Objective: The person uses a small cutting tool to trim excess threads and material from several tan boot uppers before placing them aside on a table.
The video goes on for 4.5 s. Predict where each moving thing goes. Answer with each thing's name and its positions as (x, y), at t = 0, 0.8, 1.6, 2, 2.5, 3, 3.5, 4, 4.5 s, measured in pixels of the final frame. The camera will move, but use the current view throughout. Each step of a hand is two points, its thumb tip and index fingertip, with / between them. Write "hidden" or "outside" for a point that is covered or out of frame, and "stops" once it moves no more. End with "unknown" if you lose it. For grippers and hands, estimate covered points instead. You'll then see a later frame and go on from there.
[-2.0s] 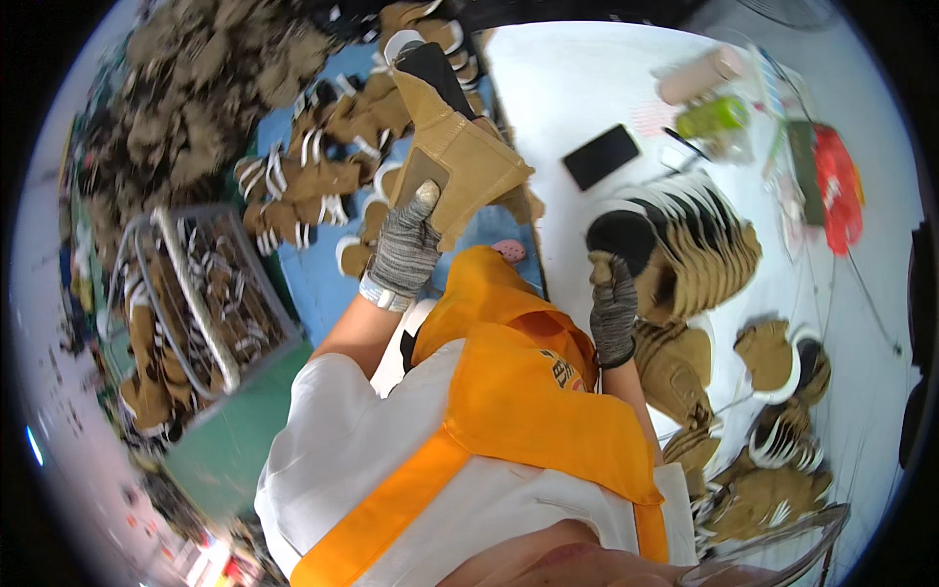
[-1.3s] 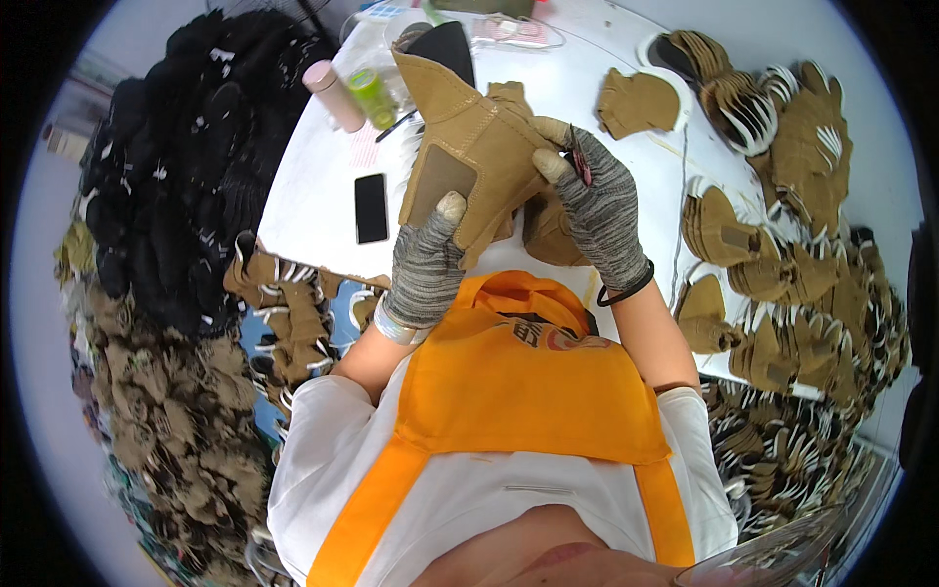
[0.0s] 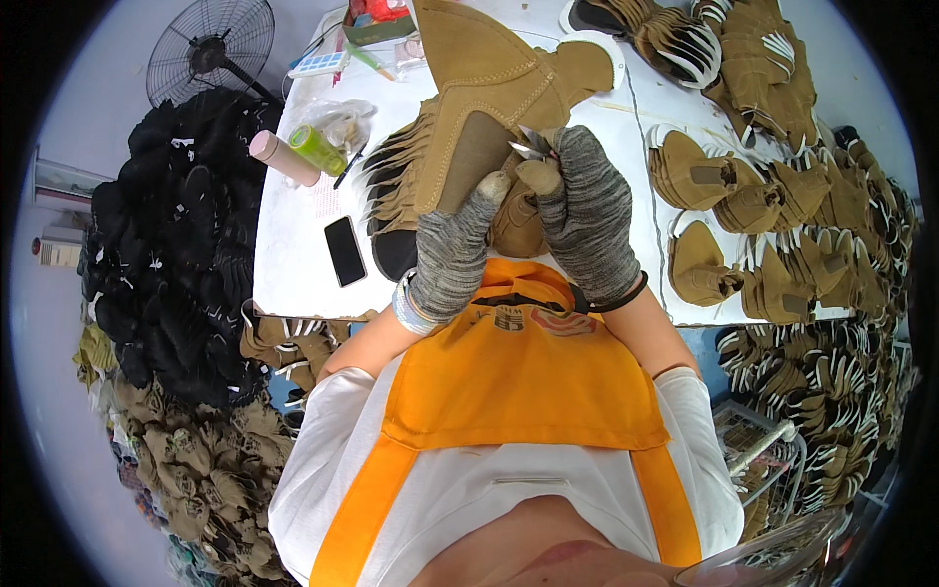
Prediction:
tan boot upper with white edge: (484, 95) (493, 96) (522, 103) (517, 108) (495, 124) (467, 97) (477, 92) (483, 91) (498, 96)
small red-handled thread snips: (538, 148) (549, 152) (590, 161) (586, 163) (561, 173) (549, 159) (532, 158) (537, 152) (550, 158)
left hand: (501, 181)/(492, 150) (514, 197)/(504, 173) (503, 210)/(506, 174) (495, 210)/(493, 176) (468, 174)/(462, 151) (468, 199)/(448, 160) (474, 194)/(451, 157) (484, 196)/(471, 154) (490, 204)/(473, 161)
right hand: (530, 170)/(540, 146) (540, 167)/(539, 160) (546, 159)/(564, 128) (543, 157)/(556, 127) (520, 170)/(534, 155) (534, 182)/(553, 147) (525, 184)/(541, 147) (532, 175)/(552, 140) (548, 182)/(561, 145)

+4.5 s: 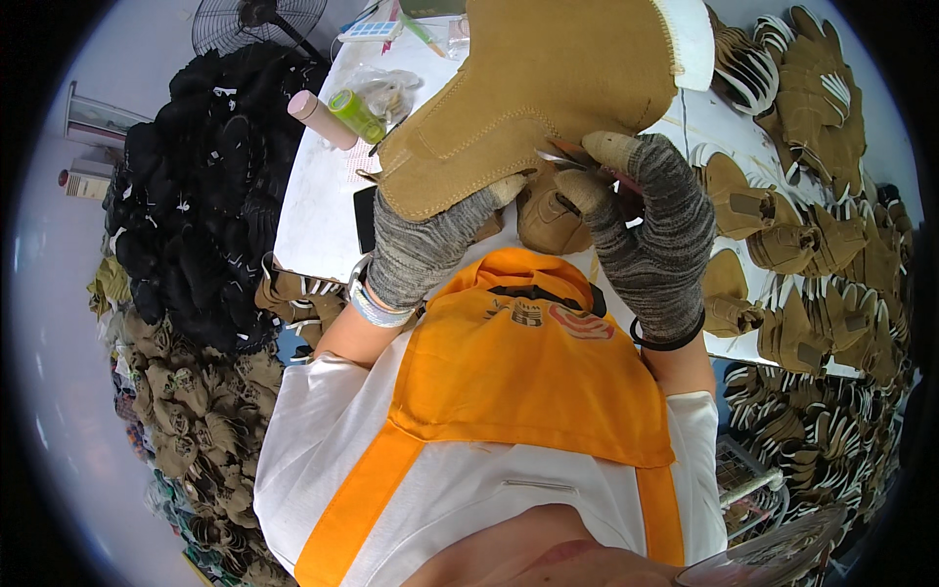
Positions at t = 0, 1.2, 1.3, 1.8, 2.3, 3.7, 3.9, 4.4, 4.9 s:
tan boot upper with white edge: (536, 88) (512, 85) (516, 85) (506, 90) stops
small red-handled thread snips: (580, 160) (560, 155) (559, 153) (555, 148) (554, 143) (549, 153) (567, 150) (599, 134) (560, 146)
left hand: (512, 198)/(501, 151) (516, 174)/(495, 143) (518, 179)/(492, 140) stops
right hand: (574, 185)/(593, 148) (552, 189)/(570, 142) (547, 189)/(566, 141) (551, 184)/(567, 142) (551, 173)/(567, 135) (556, 177)/(563, 146) (561, 169)/(573, 140) (570, 155)/(589, 127) (561, 171)/(569, 140)

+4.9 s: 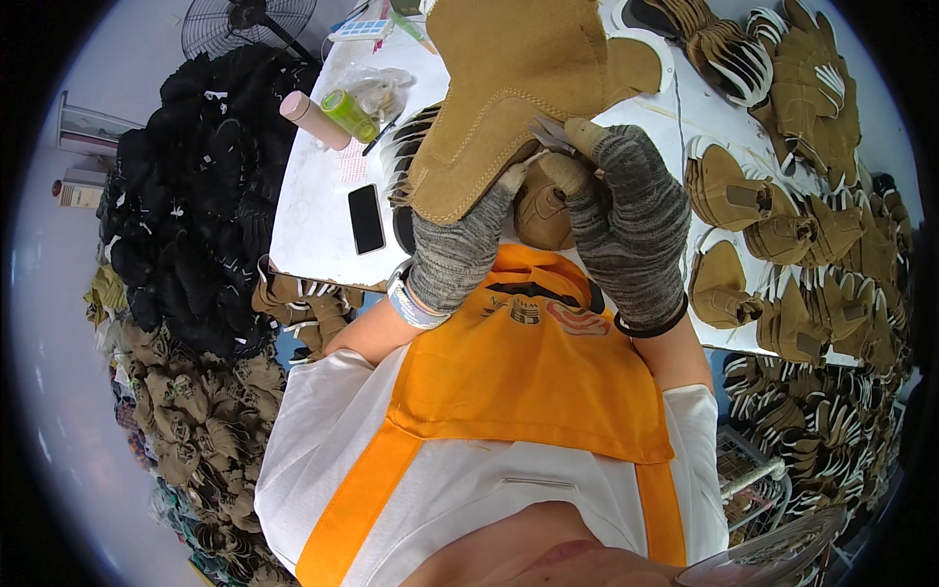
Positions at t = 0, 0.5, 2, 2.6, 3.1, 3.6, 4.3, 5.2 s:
tan boot upper with white edge: (503, 85) (500, 96) (501, 83) (502, 89) (515, 95) (500, 89) (497, 92) (524, 98)
small red-handled thread snips: (562, 142) (632, 163) (547, 151) (540, 152) (557, 155) (518, 163) (642, 180) (564, 160)
left hand: (520, 179)/(500, 140) (505, 167)/(479, 140) (511, 178)/(497, 145) (512, 177)/(495, 147) (517, 177)/(505, 154) (512, 179)/(499, 151) (513, 179)/(490, 145) (527, 199)/(512, 161)
right hand: (563, 167)/(571, 136) (605, 164)/(625, 127) (559, 176)/(556, 146) (556, 175)/(557, 151) (560, 169)/(568, 154) (548, 190)/(540, 165) (618, 170)/(616, 152) (568, 190)/(578, 144)

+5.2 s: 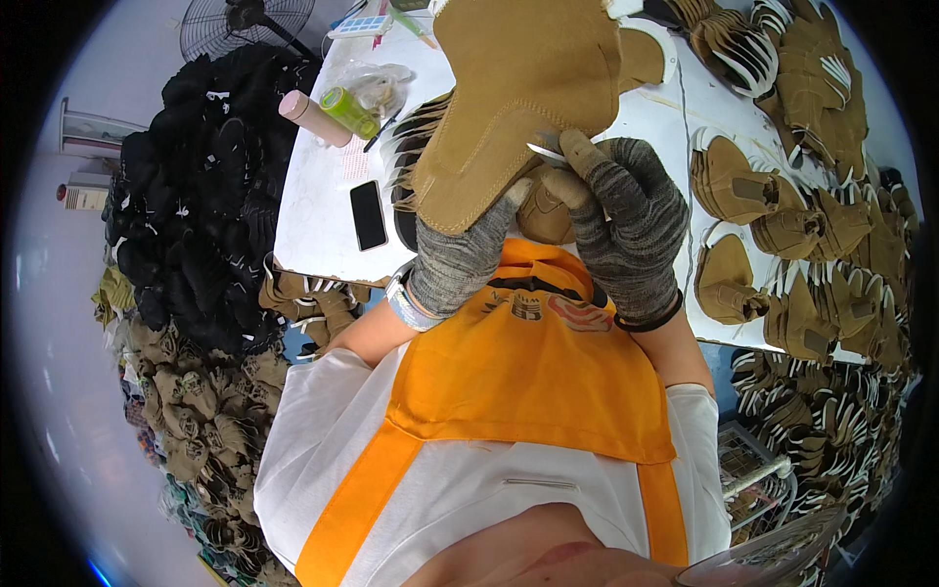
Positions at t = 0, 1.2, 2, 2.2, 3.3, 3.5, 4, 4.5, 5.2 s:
tan boot upper with white edge: (514, 91) (512, 106) (480, 99) (435, 97) (373, 179) (409, 193) (418, 251) (349, 244) (255, 296)
small red-handled thread snips: (553, 154) (582, 159) (595, 156) (642, 137) (632, 230) (632, 230) (632, 230) (632, 230) hidden
left hand: (520, 194)/(503, 156) (510, 179)/(490, 152) (497, 190)/(482, 157) (476, 193)/(458, 163) (480, 276)/(448, 243) (483, 310)/(461, 281) (408, 310)/(411, 279) (359, 301)/(353, 280) (253, 333)/(262, 323)
right hand: (559, 185)/(567, 137) (579, 181)/(598, 147) (588, 169)/(606, 134) (635, 145)/(647, 131) (662, 191)/(679, 181) (695, 130)/(698, 114) (458, 256)/(439, 210) (363, 248)/(359, 225) (253, 296)/(267, 295)

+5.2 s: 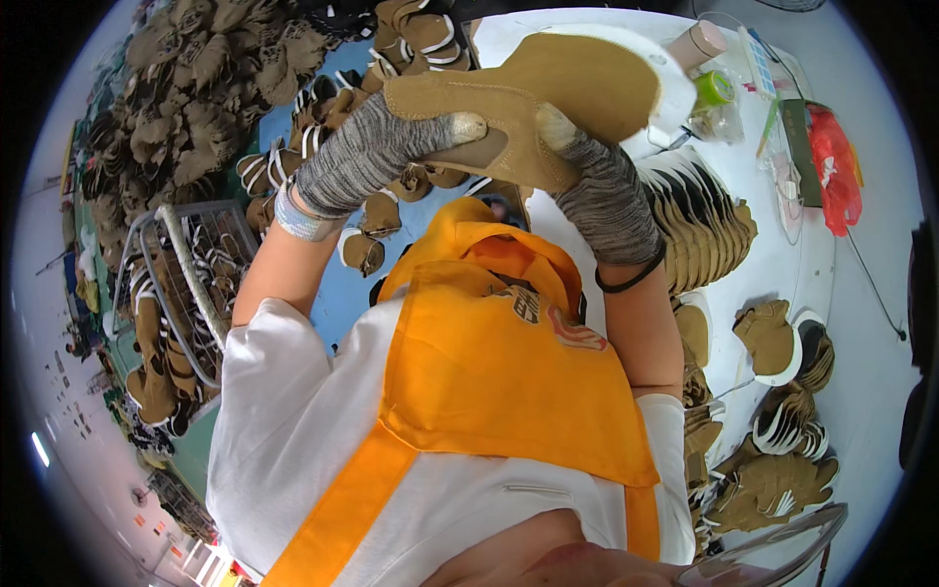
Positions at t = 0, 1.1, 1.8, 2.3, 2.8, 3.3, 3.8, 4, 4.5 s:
tan boot upper with white edge: (536, 106) (545, 172) (458, 101) (465, 72) (470, 71) (468, 71) (470, 67) (482, 62) (539, 53)
left hand: (480, 133)/(477, 116) (459, 180)/(477, 162) (444, 139)/(439, 141) (457, 105)/(456, 103) (461, 104)/(459, 100) (459, 102)/(459, 99) (460, 99)/(462, 96) (468, 94)/(472, 89) (520, 115)/(520, 97)
right hand: (554, 121)/(527, 111) (544, 179)/(514, 160) (635, 101)/(643, 108) (634, 93)/(640, 103) (636, 91)/(650, 97) (641, 98)/(656, 104) (628, 78)/(626, 83) (544, 49)/(546, 50) (573, 94)/(576, 78)

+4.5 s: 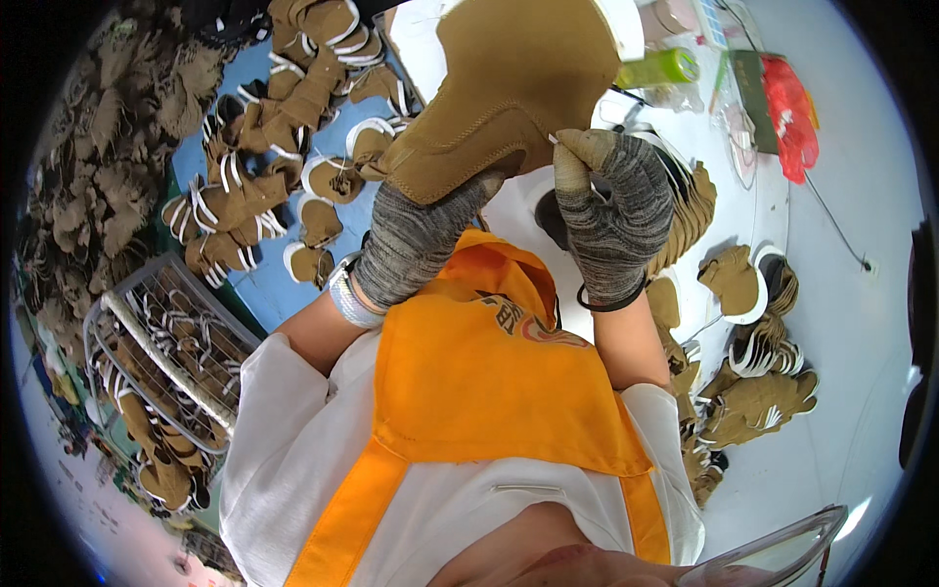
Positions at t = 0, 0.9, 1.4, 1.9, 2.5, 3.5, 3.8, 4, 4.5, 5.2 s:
tan boot upper with white edge: (506, 88) (639, 310) (639, 335) (654, 323) (666, 311) (746, 347) (717, 423) (698, 447) (638, 442) (617, 437)
tiny red and white sticker: (552, 138) hidden hidden (620, 346) (635, 332) hidden hidden hidden hidden hidden
left hand: (493, 180)/(487, 150) (572, 372)/(563, 308) (567, 388)/(568, 334) (567, 394)/(564, 332) (579, 364)/(574, 299) (669, 342)/(702, 335) (636, 398)/(659, 394) (681, 402)/(694, 360) (629, 440)/(635, 413) (657, 434)/(645, 440)
right hand: (559, 152)/(566, 136) (641, 338)/(650, 339) (639, 359)/(640, 362) (661, 398)/(664, 404) (660, 360)/(661, 355) (718, 390)/(725, 363) (696, 447)/(714, 422) (680, 470)/(701, 438) (631, 476)/(644, 440) (612, 445)/(619, 426)

